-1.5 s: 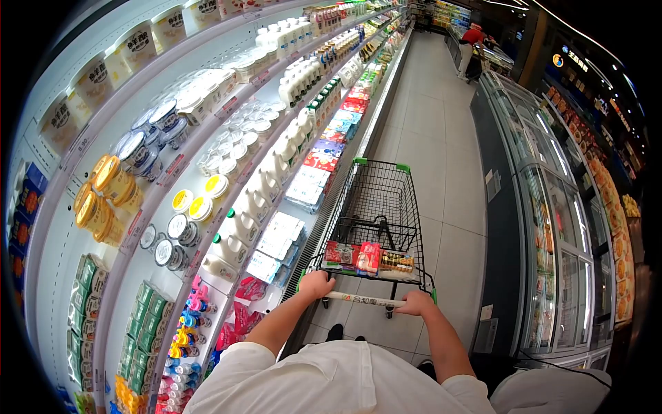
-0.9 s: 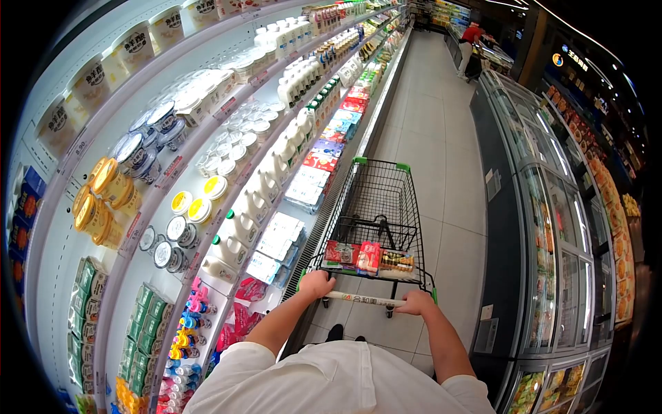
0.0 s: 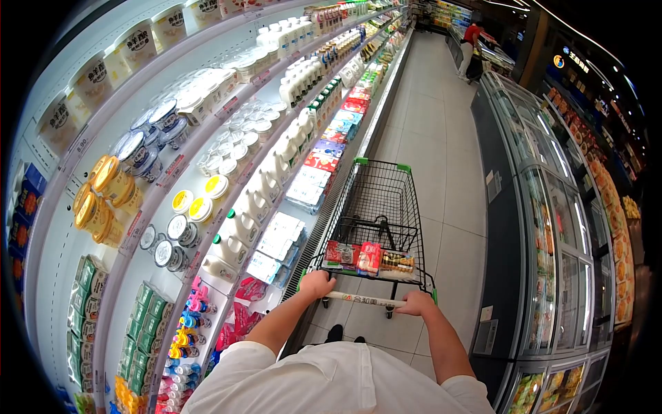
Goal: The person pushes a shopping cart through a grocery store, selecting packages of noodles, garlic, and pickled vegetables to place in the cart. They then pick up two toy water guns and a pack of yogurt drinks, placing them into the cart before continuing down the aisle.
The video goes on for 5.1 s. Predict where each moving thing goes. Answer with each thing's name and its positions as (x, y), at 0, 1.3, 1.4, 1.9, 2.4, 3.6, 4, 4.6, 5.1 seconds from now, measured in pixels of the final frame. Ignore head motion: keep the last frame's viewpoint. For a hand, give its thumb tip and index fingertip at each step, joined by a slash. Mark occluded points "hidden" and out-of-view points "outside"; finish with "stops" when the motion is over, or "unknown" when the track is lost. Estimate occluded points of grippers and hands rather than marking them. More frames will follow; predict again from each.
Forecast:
black wire shopping cart with green corners: (374, 233) (375, 230) (375, 231) (375, 229) (377, 230) (376, 234) (380, 213) (390, 169) (398, 148)
left hand: (334, 280)/(325, 283) (334, 276)/(325, 280) (334, 276)/(325, 280) (334, 274)/(325, 277) (335, 274)/(327, 277) (332, 283)/(323, 286) (337, 255)/(328, 258) (356, 201)/(348, 206) (367, 173)/(360, 177)
right hand: (396, 312)/(405, 306) (395, 309)/(404, 303) (396, 309)/(405, 303) (395, 308)/(404, 302) (397, 308)/(406, 301) (396, 310)/(407, 301) (398, 286)/(408, 277) (409, 234)/(416, 231) (416, 206)/(422, 205)

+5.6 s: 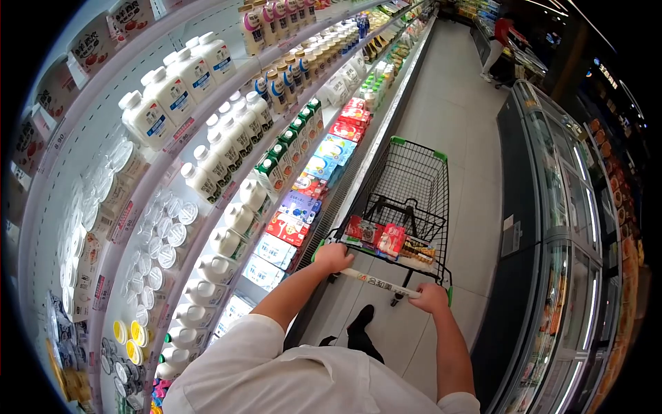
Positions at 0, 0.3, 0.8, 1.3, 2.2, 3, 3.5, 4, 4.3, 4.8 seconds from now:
black wire shopping cart with green corners: (401, 215) (412, 193) (422, 159) (428, 128) (444, 99) (453, 86) (456, 77) (459, 70) (460, 66) (459, 57)
left hand: (351, 257)/(342, 258) (364, 233)/(355, 235) (383, 191)/(373, 196) (393, 149)/(384, 153) (416, 110)/(409, 114) (429, 96)/(422, 99) (437, 84)/(431, 87) (441, 75)/(436, 77) (441, 68)/(436, 71) (442, 59)/(437, 61)
right hand: (411, 300)/(419, 295) (423, 274)/(430, 270) (436, 232)/(443, 230) (439, 190)/(444, 192) (454, 143)/(458, 147) (465, 122)/(468, 125) (469, 108)/(472, 112) (470, 97)/(472, 101) (467, 90)/(470, 94) (466, 77)/(469, 81)

